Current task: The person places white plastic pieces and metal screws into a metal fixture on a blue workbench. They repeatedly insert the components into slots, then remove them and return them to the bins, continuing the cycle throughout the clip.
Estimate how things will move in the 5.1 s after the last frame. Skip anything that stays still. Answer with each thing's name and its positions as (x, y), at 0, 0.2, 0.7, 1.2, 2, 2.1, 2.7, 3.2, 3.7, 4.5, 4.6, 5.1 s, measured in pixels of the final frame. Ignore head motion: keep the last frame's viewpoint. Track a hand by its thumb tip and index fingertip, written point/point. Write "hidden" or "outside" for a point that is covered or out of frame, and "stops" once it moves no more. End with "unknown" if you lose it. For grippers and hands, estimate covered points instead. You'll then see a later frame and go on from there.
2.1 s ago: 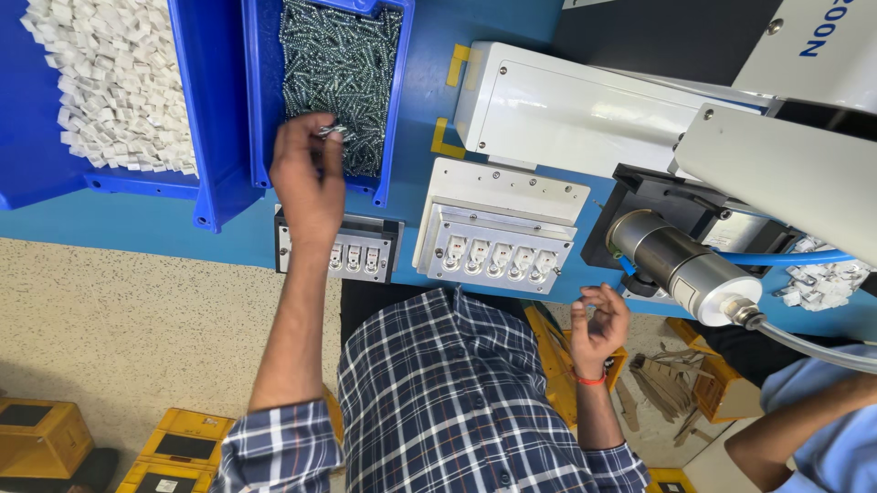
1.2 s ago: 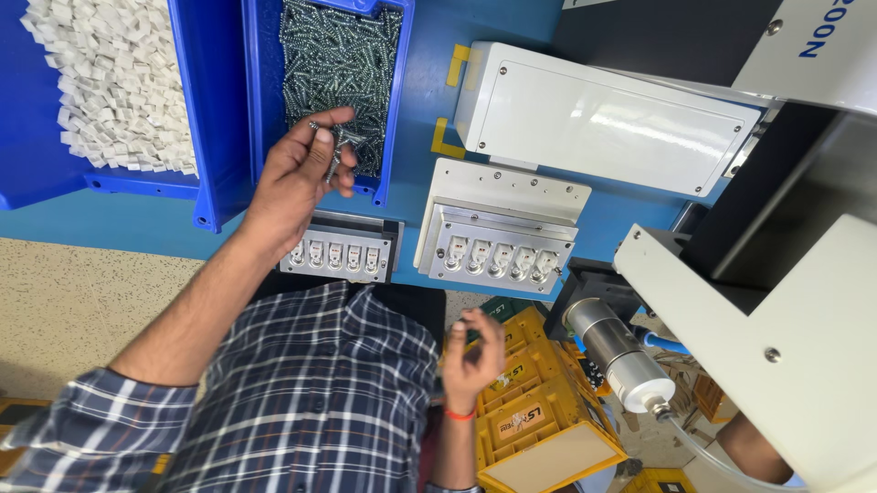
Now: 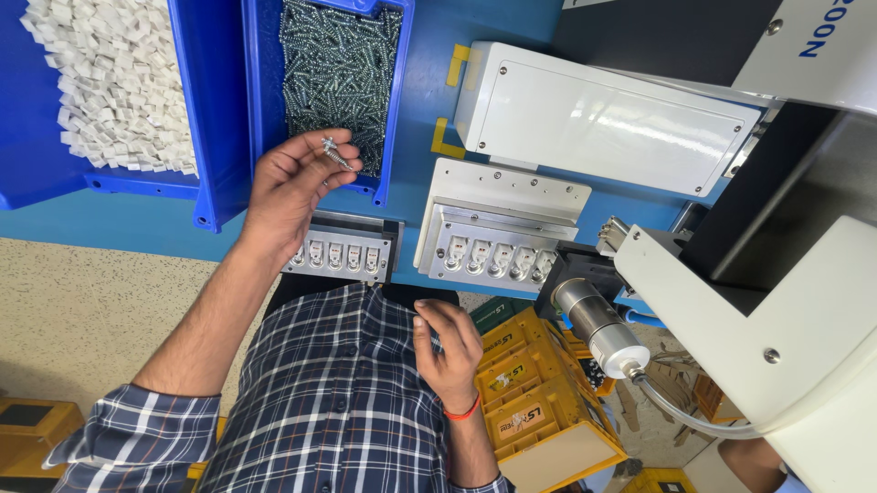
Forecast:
handful of metal screws: (336, 153) (333, 148) (334, 160) (329, 322) (278, 299) (278, 301) (304, 320) (286, 290) (298, 293) (262, 290) (261, 289) (256, 294)
left hand: (333, 151)/(347, 133) (330, 149)/(343, 126) (335, 161)/(339, 135) (341, 338)/(358, 292) (286, 299)/(293, 281) (288, 303)/(295, 288) (307, 320)/(315, 313) (280, 286)/(296, 281) (290, 285)/(303, 279) (272, 297)/(285, 272) (270, 298)/(280, 271) (264, 302)/(269, 258)
right hand: (419, 315)/(420, 304) (418, 317)/(419, 305) (411, 323)/(418, 309) (351, 337)/(347, 316) (372, 266)/(374, 258) (374, 268)/(373, 256) (319, 336)/(320, 328) (354, 274)/(358, 268) (314, 307)/(310, 291) (337, 268)/(340, 258) stops

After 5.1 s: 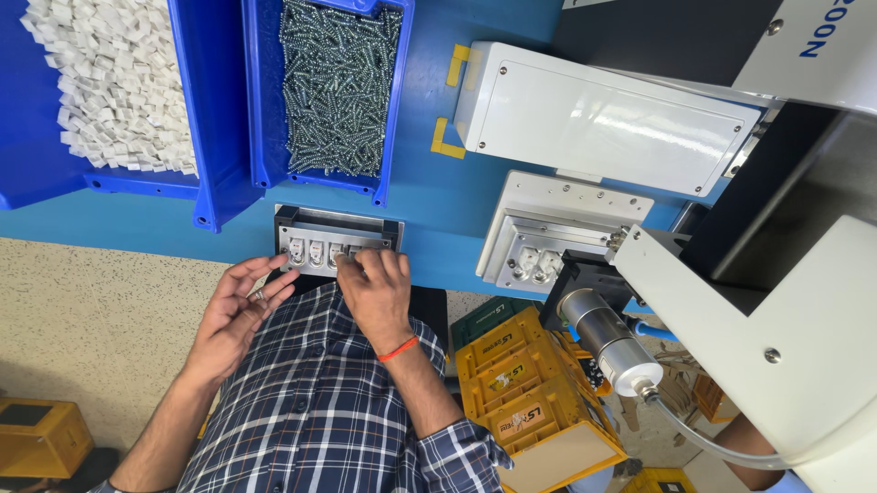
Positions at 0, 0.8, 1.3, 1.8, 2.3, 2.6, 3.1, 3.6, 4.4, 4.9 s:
handful of metal screws: (256, 294) (272, 307) (246, 287) (246, 286) (249, 289) hidden hidden hidden hidden hidden
handful of small white plastic pieces: hidden hidden hidden hidden hidden hidden hidden hidden (145, 129) (106, 118)
left hand: (264, 303)/(268, 258) (267, 305)/(257, 238) (252, 289)/(223, 240) (250, 291)/(212, 240) (255, 292)/(219, 241) (275, 302)/(250, 251) (266, 297)/(227, 252) (188, 254)/(181, 234) (104, 86)/(142, 90) (83, 97)/(101, 106)
right hand: (336, 265)/(339, 260) (285, 320)/(287, 307) (320, 272)/(319, 260) (321, 267)/(321, 256) (314, 267)/(315, 257) (280, 307)/(279, 298) (283, 288)/(288, 277) (297, 256)/(299, 251) (340, 321)/(366, 321) (318, 324)/(339, 315)

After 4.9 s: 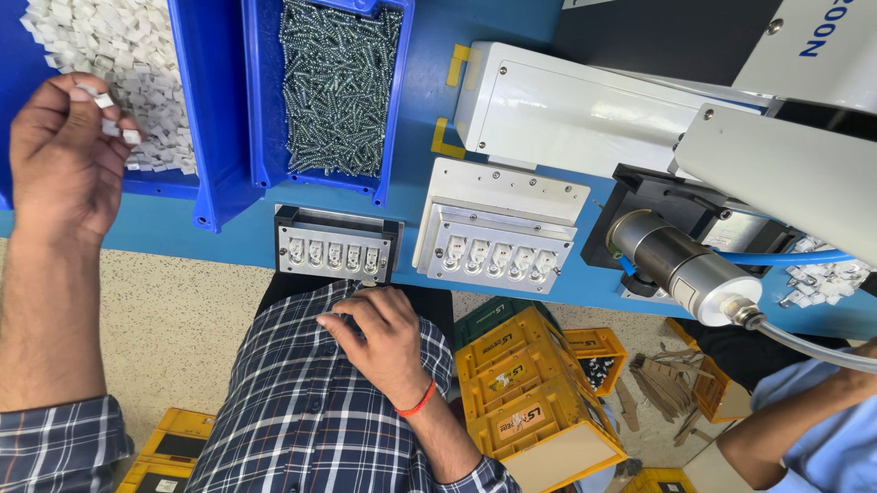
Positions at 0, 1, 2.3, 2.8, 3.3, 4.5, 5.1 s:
handful of small white plastic pieces: (110, 116) (268, 320) (284, 289) (307, 290) (294, 288) (313, 287) (275, 284)
left hand: (88, 95)/(105, 105) (281, 328)/(285, 335) (284, 295)/(295, 281) (314, 298)/(324, 293) (288, 273)/(311, 272) (304, 278)/(321, 287) (271, 279)/(291, 278)
right hand: (319, 323)/(341, 314) (288, 346)/(284, 326) (371, 263)/(373, 256) (329, 319)/(333, 296) (355, 272)/(353, 263) (315, 294)/(314, 275) (334, 261)/(333, 254)

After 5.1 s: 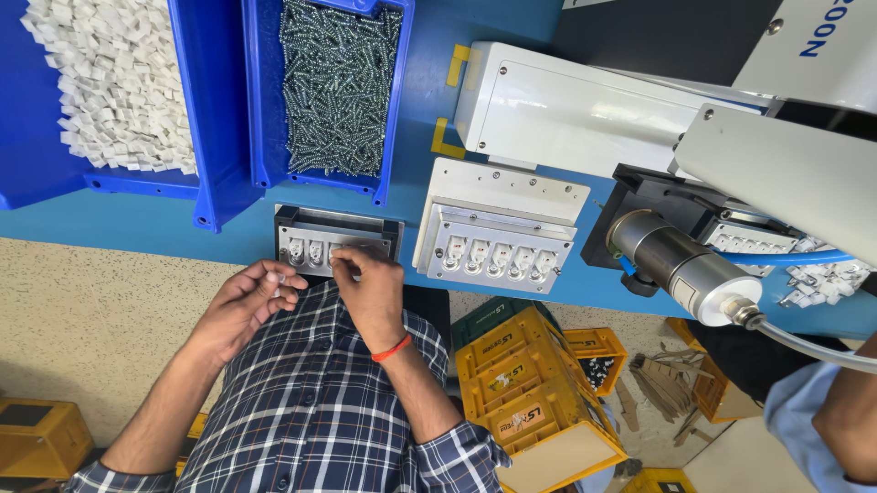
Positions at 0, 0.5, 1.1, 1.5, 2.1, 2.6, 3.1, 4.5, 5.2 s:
handful of small white plastic pieces: (275, 281) (277, 274) (281, 280) (278, 278) (260, 272) (272, 269) hidden hidden hidden
white plastic switch module: (297, 251) (297, 251) (297, 251) (297, 251) (297, 251) (297, 251) (297, 251) (259, 266) (273, 275)
white plastic switch module: (373, 257) (373, 257) (373, 257) (373, 257) (373, 257) (373, 257) (373, 257) (355, 276) hidden
left hand: (272, 276)/(292, 275) (268, 276)/(283, 267) (277, 279)/(291, 269) (278, 281)/(297, 262) (253, 272)/(269, 267) (263, 275)/(270, 262) (261, 268)/(273, 258) (272, 291)/(272, 258) (257, 272)/(279, 263)
right hand: (335, 258)/(334, 251) (335, 254)/(334, 249) (291, 293)/(293, 275) (315, 265)/(317, 256) (316, 255)/(314, 250) (311, 255)/(306, 247) (300, 264)/(299, 255) (346, 291)/(349, 265) (363, 270)/(358, 248)

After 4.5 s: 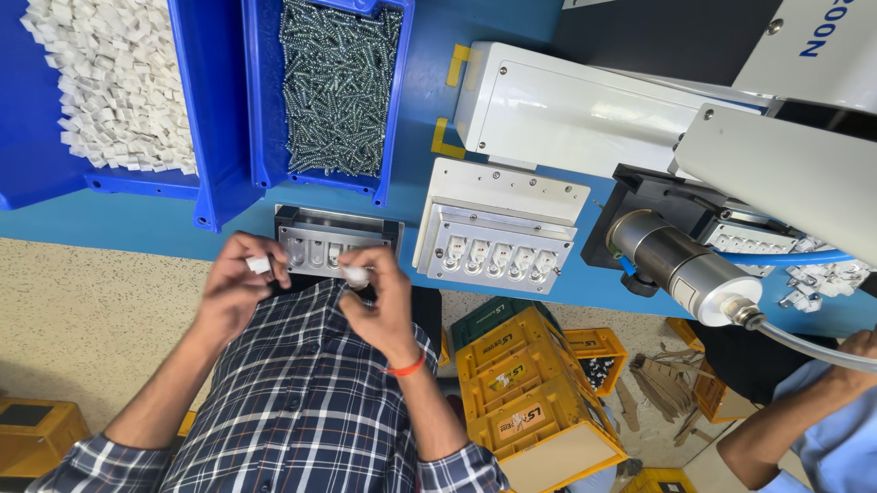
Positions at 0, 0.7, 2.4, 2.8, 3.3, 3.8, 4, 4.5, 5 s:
five-slot metal fixture plate: (334, 253) (334, 253) (339, 254) (433, 305) hidden hidden hidden hidden hidden
five-slot metal fixture plate: (499, 257) (499, 257) (499, 257) (499, 257) (510, 259) (477, 308) (345, 306) (346, 259) (347, 256)
five-slot metal fixture plate: (754, 242) (754, 242) (754, 242) (754, 242) (754, 242) (760, 245) (711, 258) (532, 307) (503, 268)
left hand: (272, 290)/(272, 257) (257, 270)/(279, 262) outside (257, 286)/(259, 287) (497, 260)/(522, 220) (433, 307)/(462, 274) (337, 324)/(349, 269) (340, 285)/(351, 231) (380, 303)/(403, 281)
right hand: (346, 290)/(349, 264) (363, 269)/(358, 247) (334, 249)/(322, 214) (432, 326)/(436, 285) (667, 297)/(683, 278) (750, 242)/(762, 226) (738, 281)/(764, 266) (513, 320)/(538, 272) (491, 299)/(499, 229)

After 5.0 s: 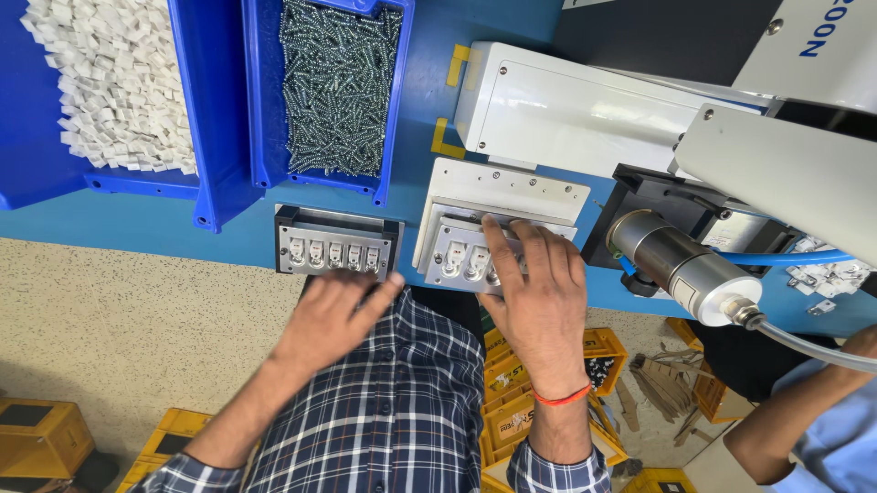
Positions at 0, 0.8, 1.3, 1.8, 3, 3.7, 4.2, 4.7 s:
handful of metal screws: hidden hidden hidden hidden (324, 145) (329, 303) (325, 316) (286, 294)
left hand: (373, 299)/(395, 276) (411, 311)/(430, 281) (359, 224)/(347, 194) (340, 144)/(354, 109) (310, 123)/(320, 137) (331, 308)/(336, 307) (332, 321)/(335, 318) (296, 294)/(301, 289)
right hand: (483, 293)/(489, 223) (699, 156)/(724, 141) (732, 159)/(756, 144) (593, 300)/(609, 289) (406, 351)/(411, 341) (342, 317)/(344, 291) (341, 330)/(343, 319) (354, 281)/(360, 273)

